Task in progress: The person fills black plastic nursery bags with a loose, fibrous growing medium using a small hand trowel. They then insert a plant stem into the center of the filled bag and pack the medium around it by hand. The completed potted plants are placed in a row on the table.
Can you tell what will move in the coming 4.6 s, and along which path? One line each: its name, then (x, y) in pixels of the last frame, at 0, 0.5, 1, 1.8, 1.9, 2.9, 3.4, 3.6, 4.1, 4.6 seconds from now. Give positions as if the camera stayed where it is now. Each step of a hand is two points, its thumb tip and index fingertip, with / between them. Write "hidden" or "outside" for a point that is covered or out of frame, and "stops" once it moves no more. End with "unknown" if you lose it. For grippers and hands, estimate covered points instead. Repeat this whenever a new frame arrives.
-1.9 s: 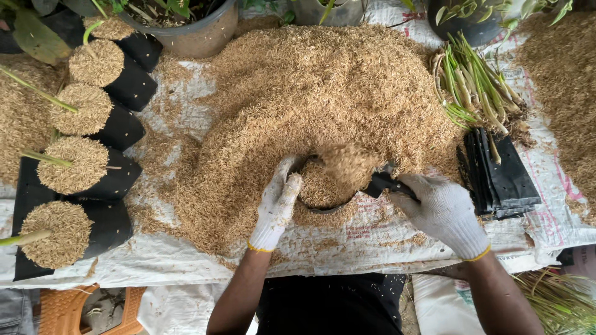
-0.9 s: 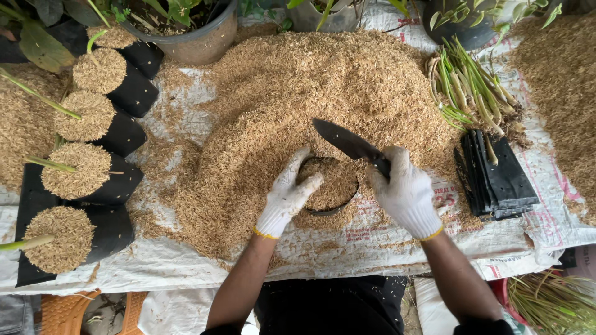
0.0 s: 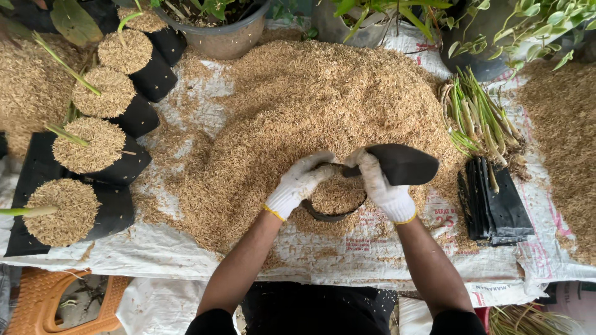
black hand trowel: (396, 165) (362, 158) (362, 155) (356, 162) (355, 165) (355, 162) (374, 166) (358, 166) (397, 166) (362, 169)
left hand: (335, 169)/(337, 158) (336, 166)/(338, 163) (330, 169)/(333, 165) (335, 155)/(336, 151) (330, 158)/(331, 154) (325, 166)/(329, 162) (343, 162)/(345, 155) (333, 167)/(331, 163) (329, 171)/(332, 160) (334, 165)/(333, 163)
right hand: (351, 153)/(343, 164) (336, 149)/(335, 144) (336, 150)/(334, 156) (328, 157)/(325, 155) (326, 156)/(323, 157) (328, 153)/(324, 154) (337, 154)/(334, 154) (335, 153)/(328, 160) (347, 154)/(343, 152) (332, 155)/(325, 157)

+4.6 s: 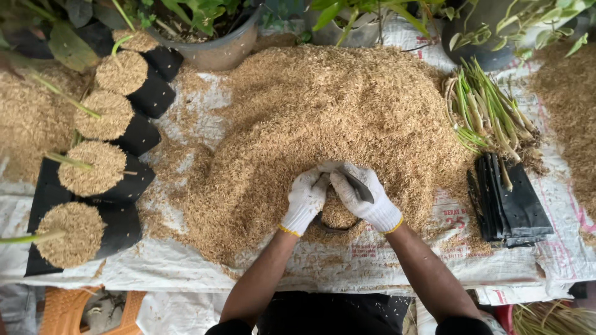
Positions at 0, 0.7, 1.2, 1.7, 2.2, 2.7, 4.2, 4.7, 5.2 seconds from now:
black hand trowel: (357, 184) (385, 186) (350, 176) (383, 186) (345, 180) (379, 183) (350, 173) (374, 173) (339, 192)
left hand: (334, 176)/(333, 173) (338, 183)/(342, 176) (328, 170)/(328, 166) (341, 183)/(347, 175) (319, 179)/(325, 173) (341, 179)/(344, 173) (316, 175)/(318, 171) (336, 176)/(342, 170) (320, 178)/(323, 179)
right hand: (325, 172)/(319, 173) (344, 179)/(347, 168) (322, 174)/(321, 169) (351, 177)/(351, 171) (315, 183)/(313, 176) (347, 174)/(344, 170) (324, 176)/(323, 175) (348, 168)/(345, 163) (319, 183)/(311, 190)

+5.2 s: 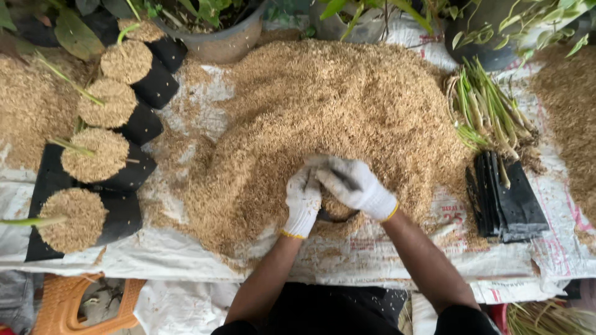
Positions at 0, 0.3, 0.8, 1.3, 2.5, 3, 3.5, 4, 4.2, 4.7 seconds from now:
black hand trowel: (343, 177) (403, 160) (366, 157) (399, 163) (395, 141) (442, 164) (467, 227) (449, 198) (443, 192) (405, 203)
left hand: (324, 165)/(326, 167) (336, 165)/(338, 154) (335, 162)/(335, 163) (337, 172)/(342, 160) (353, 170)/(351, 157) (371, 185)/(361, 162) (340, 181)/(345, 162) (342, 183)/(345, 164) (344, 182)/(349, 168) (336, 182)/(341, 163)
right hand: (324, 167)/(315, 174) (348, 148)/(346, 146) (337, 156)/(332, 158) (349, 153)/(347, 151) (346, 143)/(347, 134) (411, 182)/(409, 175) (461, 246)/(467, 257) (439, 208)/(451, 213) (429, 201)/(440, 209) (398, 204)/(409, 206)

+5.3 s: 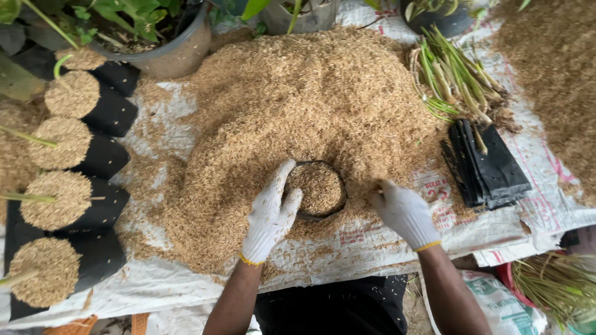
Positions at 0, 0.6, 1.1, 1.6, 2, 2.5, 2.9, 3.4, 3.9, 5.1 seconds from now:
black hand trowel: (378, 188) hidden hidden hidden (382, 206) stops
left hand: (300, 182)/(289, 154) (319, 188)/(283, 153) (315, 194)/(294, 170) (305, 172)/(284, 169) (307, 173)/(289, 169) (306, 184)/(295, 173) (309, 198)/(299, 173) (306, 195)/(303, 168) (303, 198)/(300, 169) (290, 166)/(289, 152)
right hand: (368, 194)/(375, 192) (321, 177)/(330, 164) (312, 180)/(319, 169) (314, 181)/(323, 174) (303, 188)/(319, 169) (308, 197)/(315, 171) (311, 197)/(310, 171) (316, 193)/(310, 171) (321, 188)/(313, 168) (383, 150)/(374, 137)

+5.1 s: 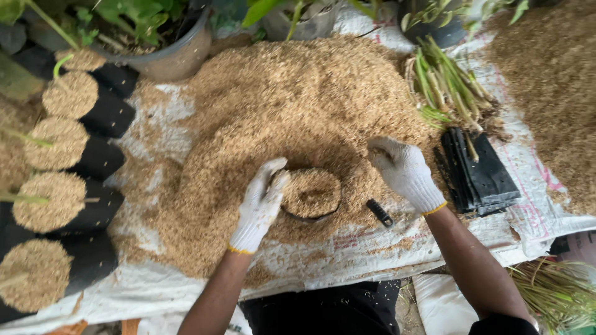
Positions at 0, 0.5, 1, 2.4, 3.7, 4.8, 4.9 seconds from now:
green plant stem: hidden hidden hidden (393, 95) (301, 196) (288, 189) (300, 194)
left hand: (283, 175)/(283, 161) (276, 177)/(280, 166) (277, 179)/(277, 163) (281, 200)/(275, 182) (280, 194)/(269, 175) (283, 189)/(273, 170) (285, 190)/(274, 171)
right hand: (375, 160)/(366, 146) (446, 87)/(441, 88) (427, 83)/(436, 93) (382, 120)/(377, 114) (305, 192)/(296, 194) (301, 196)/(288, 192) (303, 196)/(288, 192)

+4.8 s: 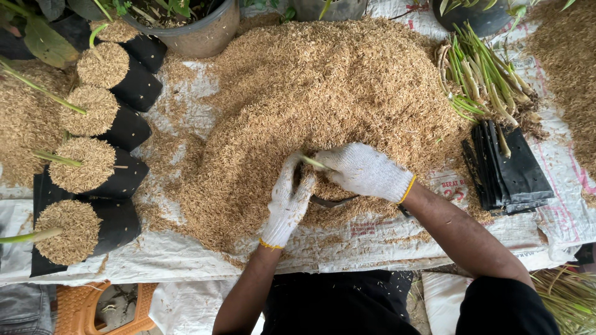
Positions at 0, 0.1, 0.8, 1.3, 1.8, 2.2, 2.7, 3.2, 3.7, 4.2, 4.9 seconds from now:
black hand trowel: (402, 209) (402, 209) (402, 209) (402, 209) (402, 209) (402, 209) (402, 209) (402, 209) (401, 202) (400, 194) (402, 189)
green plant stem: (318, 165) (329, 171) (328, 167) (325, 169) (327, 176) (337, 165) (343, 163) (344, 163) (353, 169) (338, 164) (335, 170)
left hand: (313, 164)/(304, 144) (314, 166)/(304, 146) (317, 164)/(307, 145) (316, 166)/(307, 147) (317, 166)/(308, 147) (322, 172)/(315, 145) (330, 165)/(310, 129) (326, 177)/(324, 155) (346, 170)/(338, 167) (342, 171)/(341, 161) (336, 176)/(343, 162)
right hand: (331, 173)/(318, 168) (332, 174)/(318, 168) (325, 166)/(321, 158) (317, 165)/(310, 155) (313, 162)/(302, 150) (343, 170)/(329, 158) (347, 164)/(335, 161) (341, 166)/(330, 165) (368, 177)/(364, 151) (399, 202)/(401, 189) (392, 191)/(397, 187)

